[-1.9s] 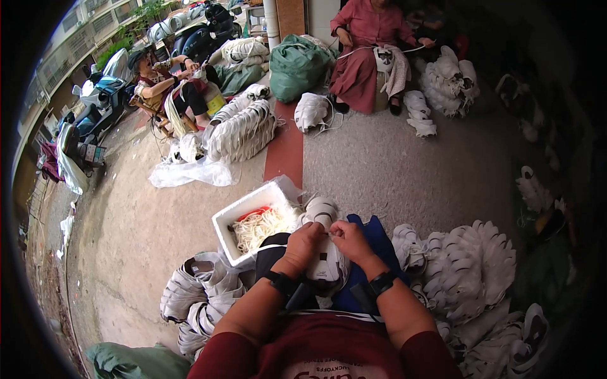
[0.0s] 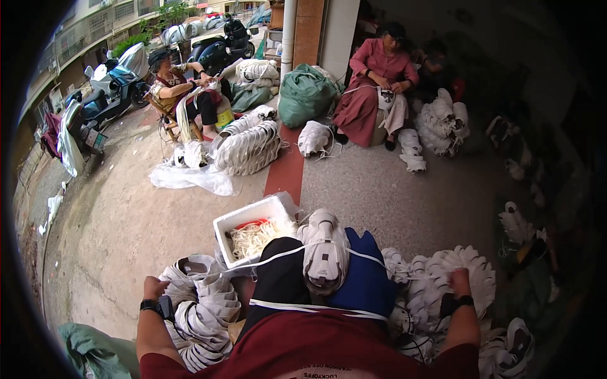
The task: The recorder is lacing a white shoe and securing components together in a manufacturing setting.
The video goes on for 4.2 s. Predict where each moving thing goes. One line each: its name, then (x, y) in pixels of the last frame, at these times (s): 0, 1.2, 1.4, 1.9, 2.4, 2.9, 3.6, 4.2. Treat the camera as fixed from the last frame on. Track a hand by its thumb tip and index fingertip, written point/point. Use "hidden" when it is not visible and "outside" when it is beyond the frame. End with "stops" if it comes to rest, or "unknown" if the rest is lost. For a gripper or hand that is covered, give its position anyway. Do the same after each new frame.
white shoelace: (325, 242) (325, 243) (324, 242) (329, 242) (331, 243) (319, 244) (313, 241) (320, 240)
left hand: (167, 283)/(164, 287) (320, 249)/(320, 248) (313, 246)/(314, 247) (325, 252)/(330, 247) (328, 252)/(327, 251) (318, 268)/(315, 268) (307, 241)/(307, 244) (316, 238)/(313, 236)
right hand: (450, 273)/(450, 273) (337, 239)/(338, 239) (337, 240)/(338, 238) (334, 242)/(337, 242) (338, 248)/(336, 246) (334, 248)/(334, 245) (324, 249)/(323, 243) (323, 250)/(324, 242)

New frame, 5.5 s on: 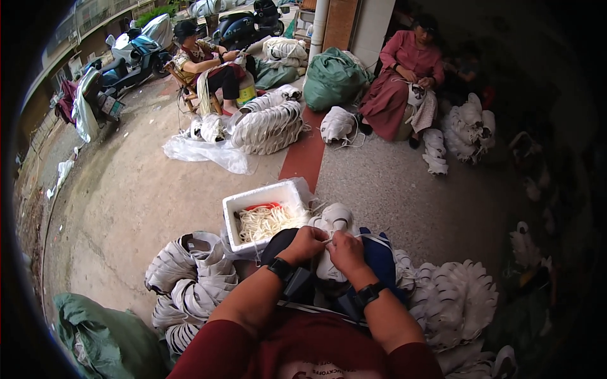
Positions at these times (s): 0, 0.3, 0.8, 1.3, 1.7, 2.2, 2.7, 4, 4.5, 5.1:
white shoelace: (327, 241) (327, 242) (361, 243) (364, 251) (344, 256) (341, 261) (354, 247) (417, 329) (320, 261) (317, 263)
left hand: (326, 245)/(327, 241) (326, 247)/(326, 244) (331, 255)/(329, 249) (333, 291)/(337, 287) (342, 260)/(342, 258) (338, 262)/(341, 262) (330, 270)/(333, 260) (343, 252)/(350, 234) (350, 271)/(344, 269) (349, 273)/(342, 272)
right hand: (329, 245)/(336, 243) (330, 246)/(335, 245) (405, 245)/(401, 248) (369, 254)/(368, 253) (342, 260)/(337, 265) (340, 269)/(338, 275) (387, 233)/(382, 243) unknown

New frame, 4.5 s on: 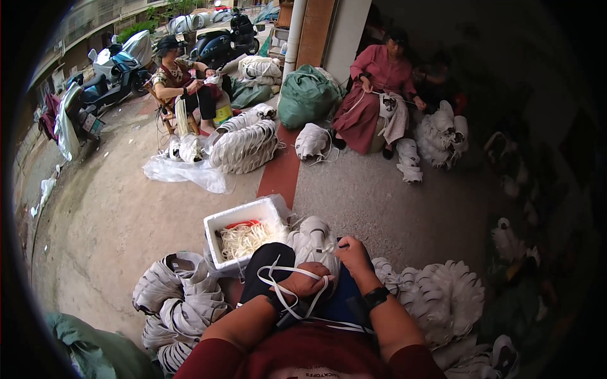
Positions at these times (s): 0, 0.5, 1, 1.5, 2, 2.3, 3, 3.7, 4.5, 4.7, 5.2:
white shoelace: (302, 272) (299, 274) (300, 274) (298, 274) (304, 269) (312, 288) (307, 296) (315, 256) (317, 255) (319, 254) (314, 251)
right hand: (332, 250)/(335, 245) (324, 251)/(326, 254) (328, 247)/(328, 246) (327, 248)/(326, 250) (311, 247)/(326, 251) (314, 243)/(325, 249) (322, 267)/(321, 258) (398, 261)/(398, 270) (344, 267)/(339, 263) (350, 264)/(350, 263) (448, 282)/(448, 281)

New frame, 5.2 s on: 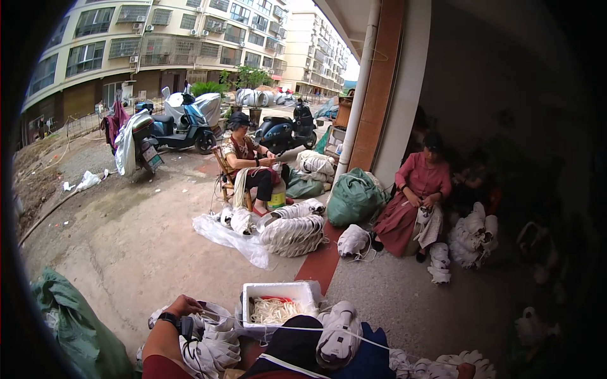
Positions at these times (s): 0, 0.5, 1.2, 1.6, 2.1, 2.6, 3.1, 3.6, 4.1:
white shoelace: (339, 330) (338, 332) (345, 330) (343, 331) (342, 330) (343, 330) (334, 328) (338, 328) (349, 344)
left hand: (201, 311)/(201, 309) (197, 328)/(189, 327) (334, 329)/(330, 333) (333, 331)/(327, 335) (332, 326)/(329, 331) (333, 327)/(328, 330) (330, 337)/(331, 333) (328, 334)/(328, 332) (343, 342)/(342, 341)
right hand: (459, 368)/(459, 367) outside (356, 334)/(357, 336) (356, 334)/(357, 334) (355, 334)/(358, 337) (354, 339)/(356, 338) (335, 335)/(337, 333) (344, 343)/(344, 343) (361, 346)/(358, 349)

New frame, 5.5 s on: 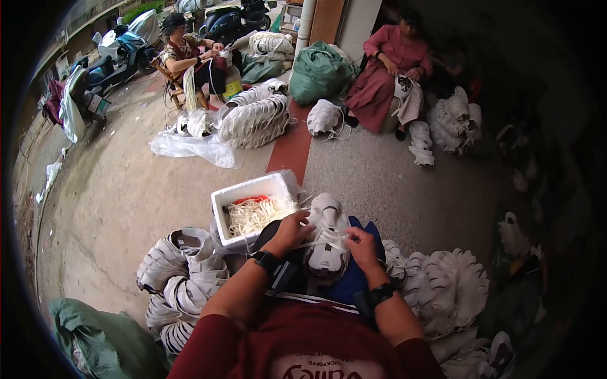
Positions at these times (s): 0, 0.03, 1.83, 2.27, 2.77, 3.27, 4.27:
left hand: (310, 227)/(306, 221) (312, 226)/(308, 220) (312, 227)/(305, 233) (318, 233)/(306, 232) (325, 245)/(324, 238) (320, 236)/(313, 235) (312, 232)/(314, 229)
right hand: (346, 241)/(345, 233) (346, 240)/(344, 233) (343, 246)/(348, 245) (339, 248)/(344, 245) (344, 231)/(345, 227) (338, 235)/(334, 229) (338, 239)/(335, 232)

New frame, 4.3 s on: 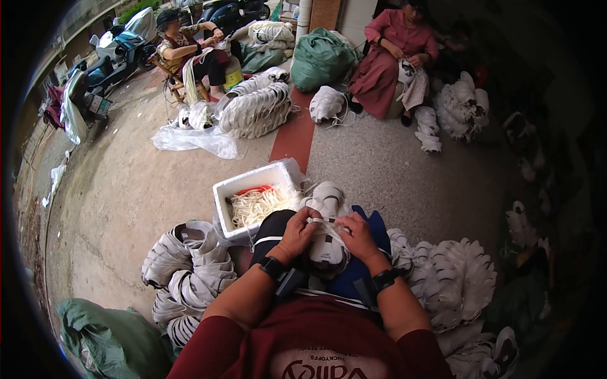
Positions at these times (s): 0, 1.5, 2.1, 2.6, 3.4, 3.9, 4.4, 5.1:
white shoelace: (324, 224) (330, 226) (330, 221) (332, 222) (335, 229) (335, 233) (352, 238) (349, 240)
left hand: (314, 223)/(316, 220) (321, 228)/(313, 229) (323, 228)/(315, 229) (325, 225)/(318, 221) (320, 225)/(311, 227) (321, 227)/(310, 227) (322, 235)/(312, 225) (309, 239)/(305, 236)
right hand: (341, 230)/(337, 223) (345, 224)/(345, 221) (343, 218)/(344, 217) (344, 223)/(344, 218) (346, 234)/(353, 231) (348, 239)/(351, 242) (394, 244)/(398, 255) (384, 253)/(386, 262)

